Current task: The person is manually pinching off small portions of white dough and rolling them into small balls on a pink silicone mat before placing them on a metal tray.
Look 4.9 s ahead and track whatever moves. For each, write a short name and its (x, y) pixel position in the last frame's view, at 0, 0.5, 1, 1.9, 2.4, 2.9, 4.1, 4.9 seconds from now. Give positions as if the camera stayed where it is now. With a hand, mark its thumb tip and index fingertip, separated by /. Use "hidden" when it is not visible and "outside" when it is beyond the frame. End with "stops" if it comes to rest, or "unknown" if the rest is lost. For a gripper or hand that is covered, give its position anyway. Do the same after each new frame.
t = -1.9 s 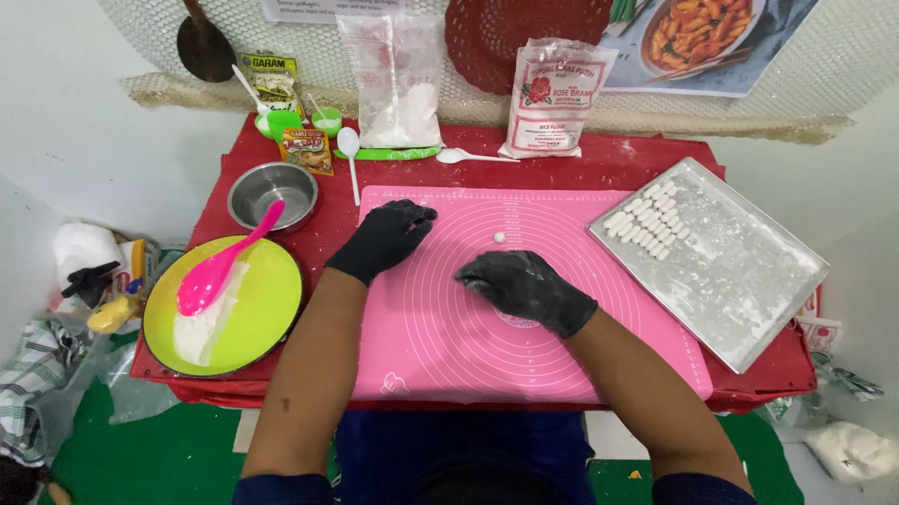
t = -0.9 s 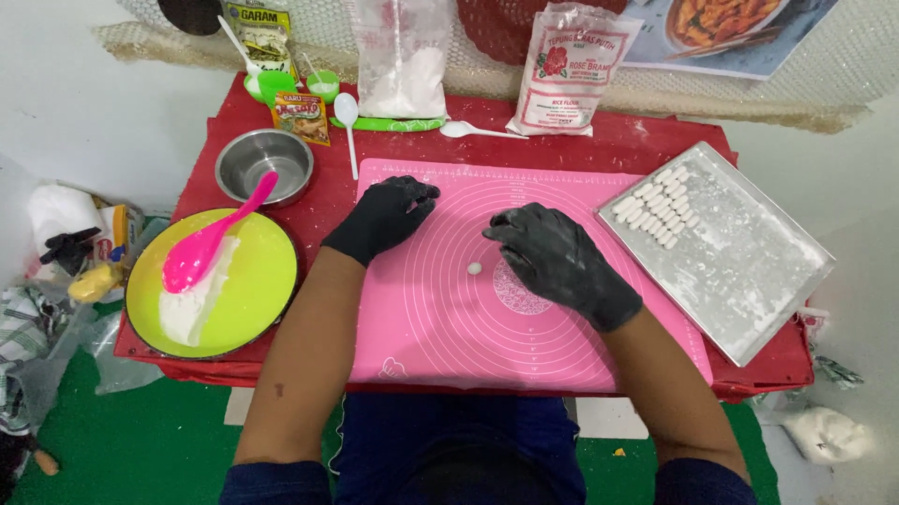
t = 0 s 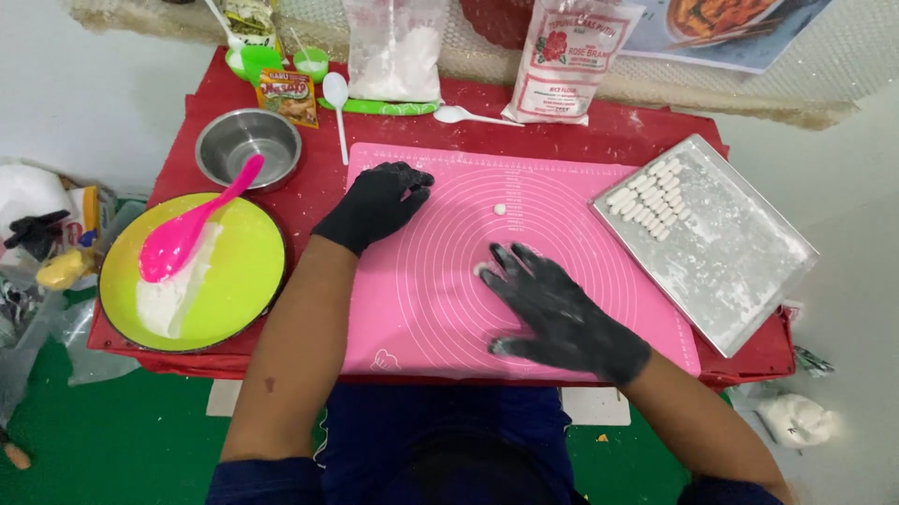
small white dough piece: (480, 269) hidden hidden (462, 243) (491, 279) hidden hidden hidden
right hand: (487, 352)/(478, 276) (438, 275)/(436, 203) (480, 335)/(473, 258) (453, 288)/(451, 218) (504, 297)/(486, 272) (518, 275)/(514, 265) (702, 171)/(701, 163) (702, 171)/(693, 164)

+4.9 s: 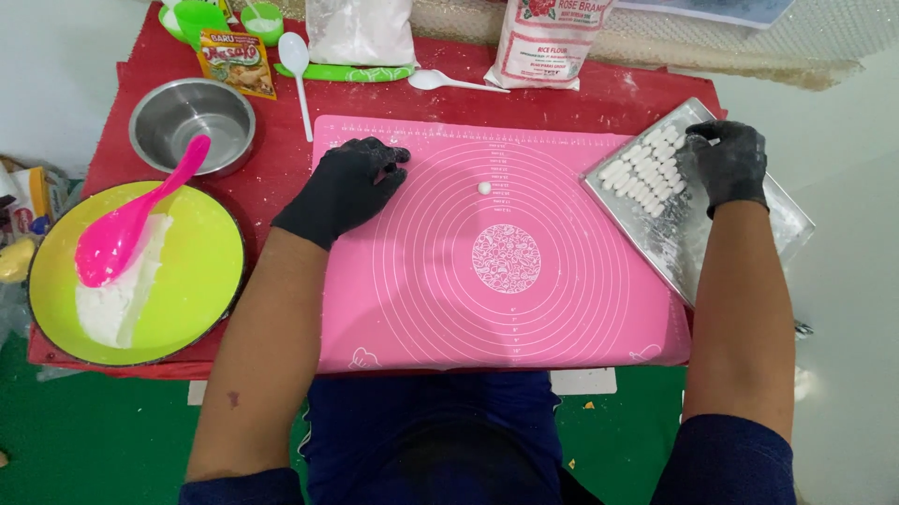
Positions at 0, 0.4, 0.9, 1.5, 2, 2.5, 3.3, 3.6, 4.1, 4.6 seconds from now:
right hand: (698, 138)/(689, 130) (691, 141)/(685, 133) (697, 146)/(683, 130) (696, 148)/(683, 134) (609, 133)/(607, 109) (469, 212)/(465, 206) (472, 206)/(468, 196) (463, 238)/(457, 227) (468, 259)/(462, 248) (478, 238)/(473, 225)

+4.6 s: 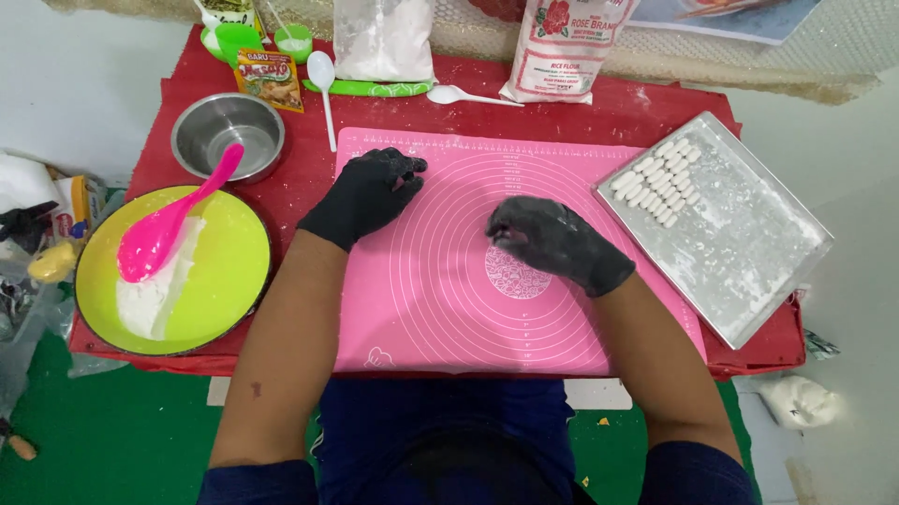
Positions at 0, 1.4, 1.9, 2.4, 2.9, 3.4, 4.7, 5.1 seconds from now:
small white dough piece: hidden (521, 237) (506, 225) (494, 229) (481, 232) hidden hidden hidden
left hand: (421, 183)/(425, 166) (421, 181)/(424, 169) (440, 182)/(436, 179) (477, 229)/(477, 223) (479, 239)/(481, 230) (480, 239)/(481, 227) (479, 223)/(477, 217) (462, 193)/(457, 186)
right hand: (493, 247)/(488, 234) (509, 247)/(507, 234) (488, 240)/(493, 219) (479, 237)/(475, 217) (475, 241)/(479, 221) (477, 235)/(472, 220) (478, 233)/(480, 213) (477, 247)/(473, 236)

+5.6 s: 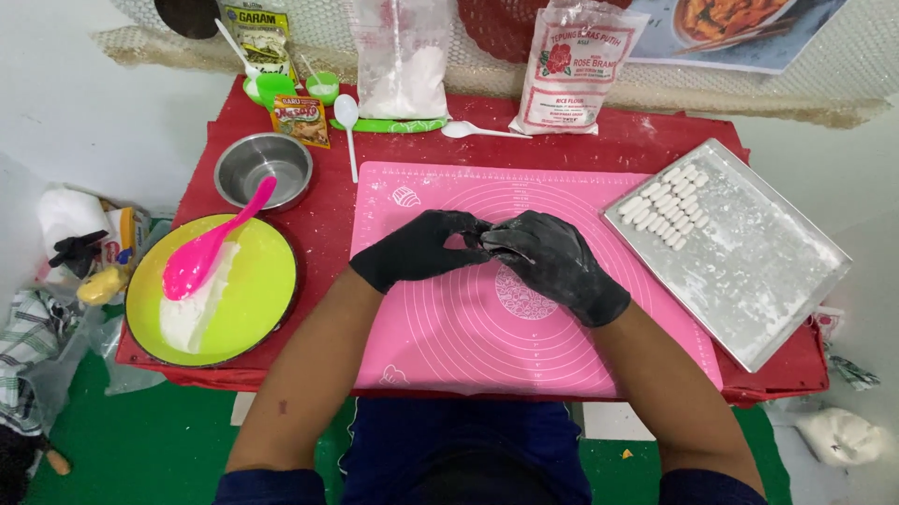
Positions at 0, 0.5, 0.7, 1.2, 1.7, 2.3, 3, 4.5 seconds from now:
left hand: (487, 255)/(490, 241) (483, 247)/(487, 243) (482, 248)/(485, 247) (460, 210)/(456, 205) (448, 213)/(445, 200) stops
right hand: (495, 256)/(486, 241) (489, 253)/(487, 236) (485, 255)/(482, 234) (483, 269)/(482, 262) (489, 296)/(482, 242) (470, 310)/(470, 237) (465, 293)/(469, 222) (490, 265)/(474, 250)

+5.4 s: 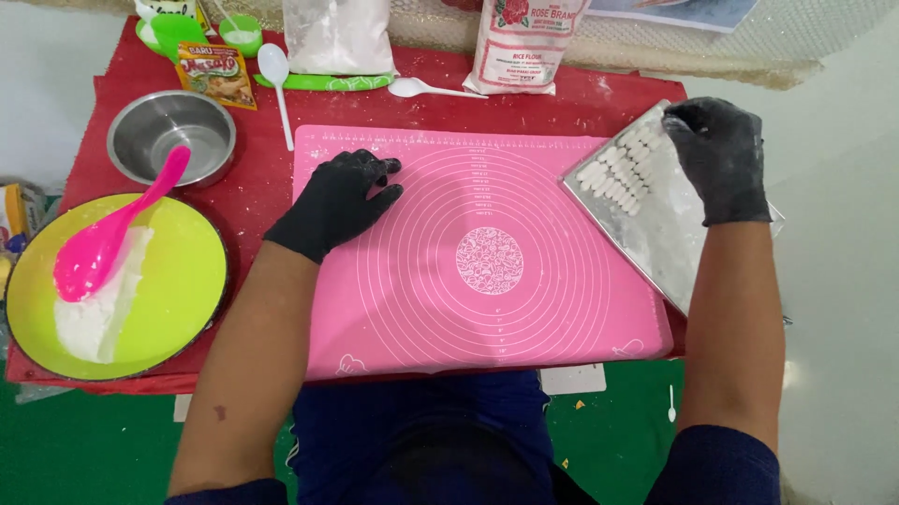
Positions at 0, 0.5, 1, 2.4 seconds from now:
right hand: (668, 121)/(667, 115) (674, 151)/(668, 142) (671, 153)/(665, 143) (689, 117)/(683, 109)

